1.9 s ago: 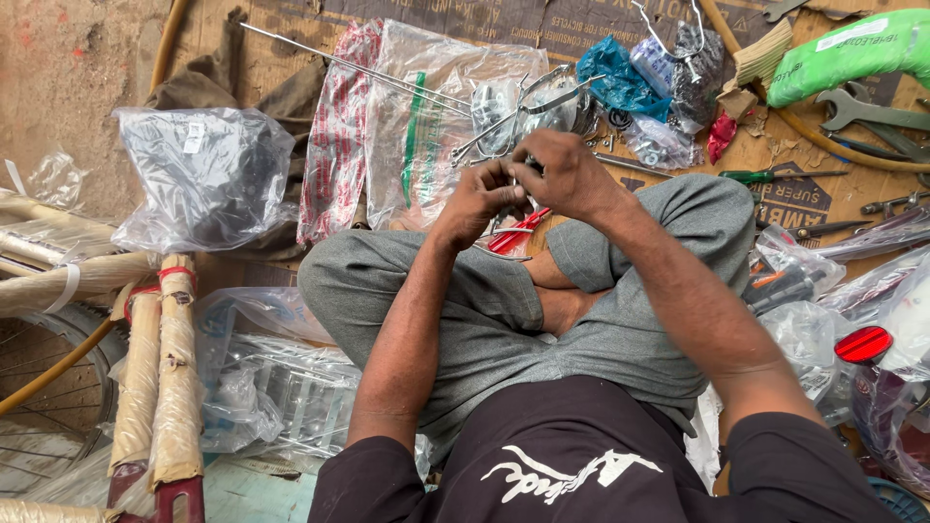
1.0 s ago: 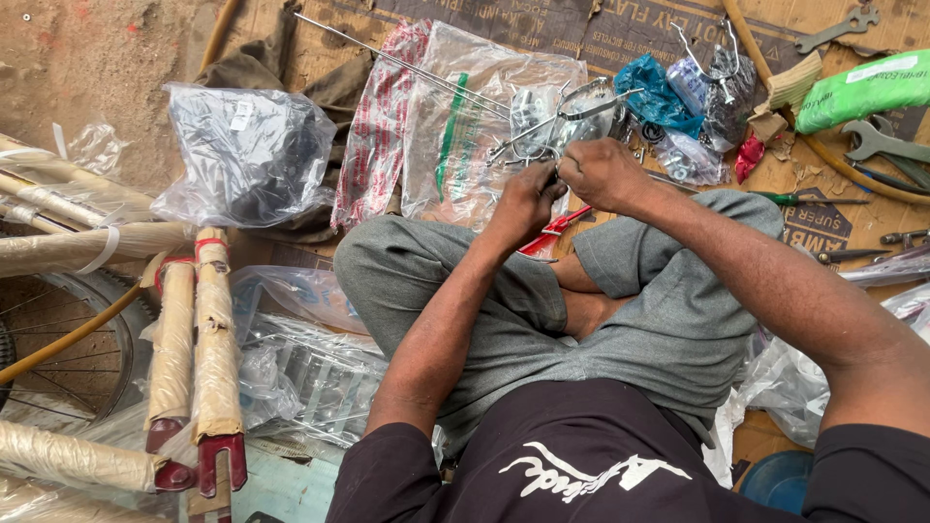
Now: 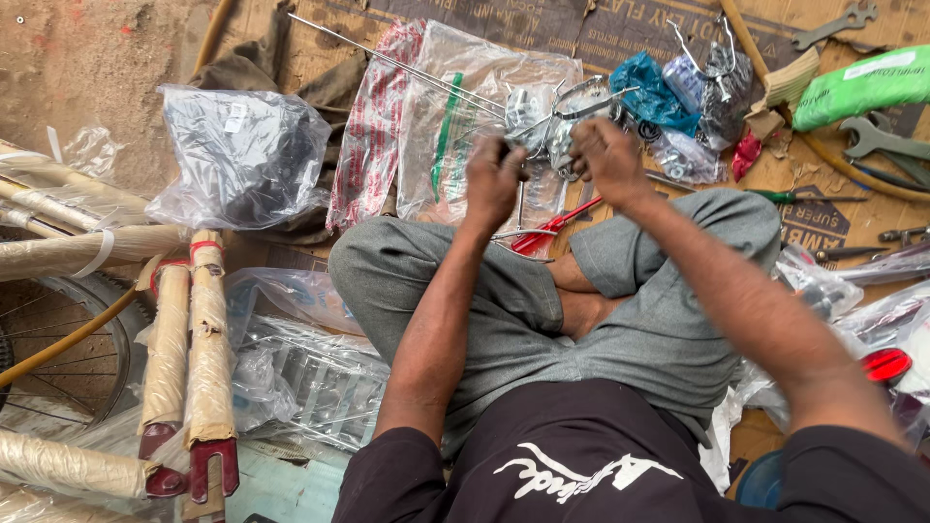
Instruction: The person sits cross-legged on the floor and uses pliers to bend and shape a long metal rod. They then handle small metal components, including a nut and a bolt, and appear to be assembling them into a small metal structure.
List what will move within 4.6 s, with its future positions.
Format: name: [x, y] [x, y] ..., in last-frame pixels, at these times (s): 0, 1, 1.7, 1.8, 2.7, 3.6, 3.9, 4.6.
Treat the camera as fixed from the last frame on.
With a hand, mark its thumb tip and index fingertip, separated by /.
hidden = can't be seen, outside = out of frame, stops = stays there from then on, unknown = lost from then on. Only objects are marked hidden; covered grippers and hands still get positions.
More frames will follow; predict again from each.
small metal link with bolt: [509, 148] [492, 140] [500, 145] [500, 140] [510, 142] [535, 177] [539, 184] [538, 197]
metal pliers: [520, 240] [520, 240] [530, 207] [534, 205] [560, 155] [560, 177] [567, 179] [569, 196]
left hand: [522, 150]/[519, 153] [508, 138]/[499, 144] [514, 149]/[504, 149] [516, 147]/[506, 146] [522, 152]/[525, 147] [544, 186]/[533, 183] [549, 193]/[543, 187] [557, 212]/[544, 205]
right hand: [577, 131]/[574, 144] [556, 169]/[556, 166] [523, 211]/[519, 209] [518, 197]/[518, 200] [557, 199]/[552, 152] [589, 190]/[571, 160] [596, 179]/[581, 171] [590, 203]/[573, 188]

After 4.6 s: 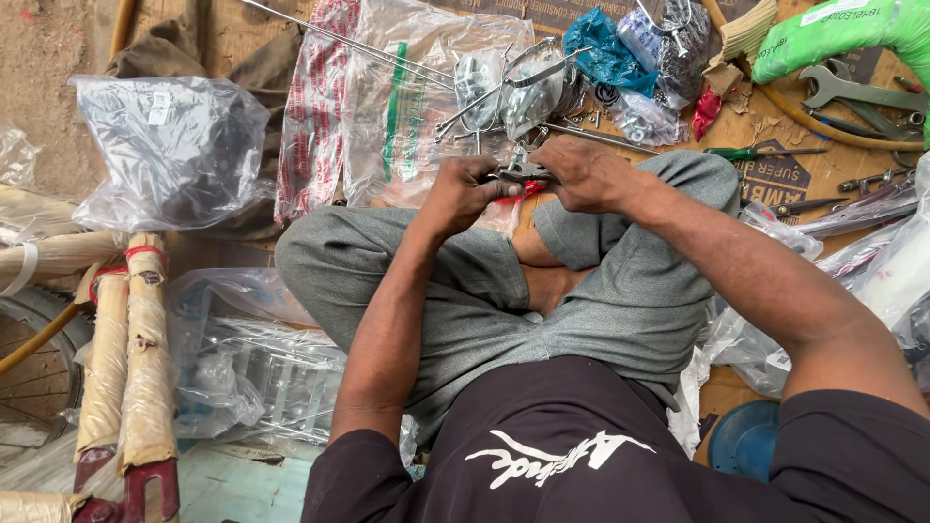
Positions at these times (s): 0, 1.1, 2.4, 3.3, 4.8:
small metal link with bolt: [497, 174] [500, 184] [475, 150] [466, 115] hidden
metal pliers: [526, 173] [524, 165] [502, 148] [481, 191] [482, 207]
chrome brake stirrup with rod: [543, 67] [543, 67] [543, 67] [543, 67] [588, 50]
bent chrome rod: [469, 106] [469, 106] [469, 106] [469, 106] [401, 141]
left hand: [517, 189]/[503, 183] [510, 181]/[509, 177] [483, 158]/[481, 171] [463, 122]/[473, 131] [448, 145]/[434, 146]
right hand: [552, 176]/[533, 161] [556, 158]/[522, 134] [538, 161]/[527, 158] [471, 206]/[474, 190] [590, 52]/[595, 36]

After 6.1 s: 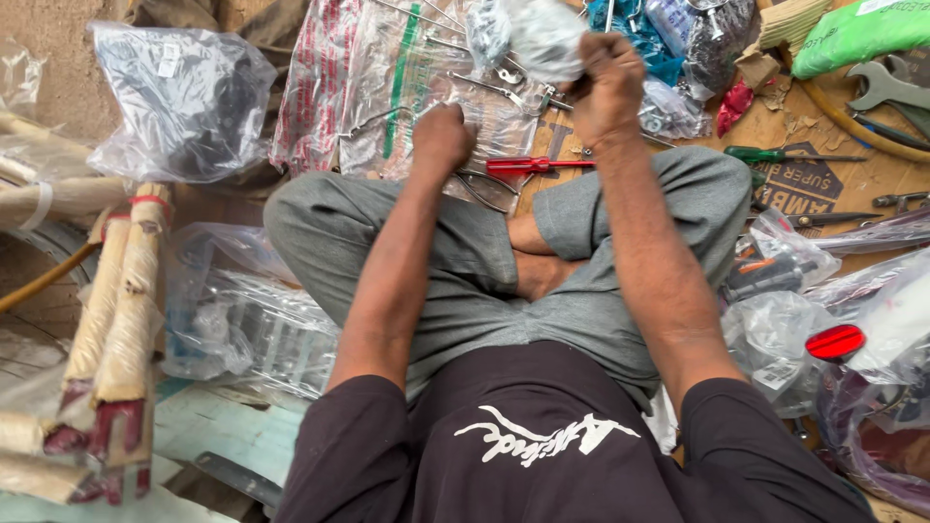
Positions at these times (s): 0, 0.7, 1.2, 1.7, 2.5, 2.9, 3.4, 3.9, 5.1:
small clear bag of hardware: [548, 38] [491, 113] [486, 107] [476, 123] [478, 134] [477, 112] [470, 109] [459, 97] [505, 102]
metal scissors: [825, 219] [825, 219] [825, 219] [825, 219] [826, 212] [803, 189] [482, 212] [473, 154] [519, 137]
left hand: [477, 127]/[456, 123] [465, 103]/[476, 89] [467, 93]/[471, 94] [467, 110]/[456, 116] [464, 120]/[459, 111] [449, 121]/[428, 109] [449, 107]/[442, 107] [461, 116]/[451, 125] [453, 161]/[452, 169]
right hand: [592, 35]/[585, 46] [522, 108]/[502, 90] [518, 90]/[517, 72] unknown

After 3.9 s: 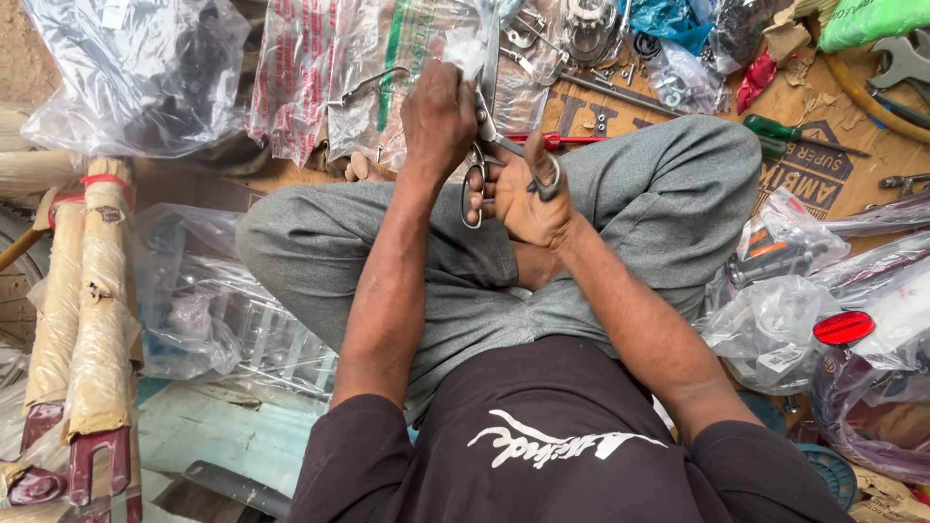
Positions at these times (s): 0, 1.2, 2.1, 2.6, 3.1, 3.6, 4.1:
small clear bag of hardware: [468, 55] [525, 65] [505, 80] [504, 91] [490, 77] [492, 85] [502, 114]
metal scissors: [494, 134] [568, 143] [573, 44] [581, 92] [577, 61] [552, 65] [564, 97]
left hand: [469, 78]/[458, 89] [468, 139]/[465, 148] [499, 112]/[474, 93] [457, 79]/[451, 57] [482, 93]/[471, 93] [472, 86]/[472, 105] [468, 91]/[470, 108]
right hand: [545, 138]/[467, 144] [577, 96]/[507, 115] [525, 60]/outside [545, 76]/[561, 3] [543, 74]/[592, 10] [538, 87]/[566, 23] [585, 54]/[568, 41]

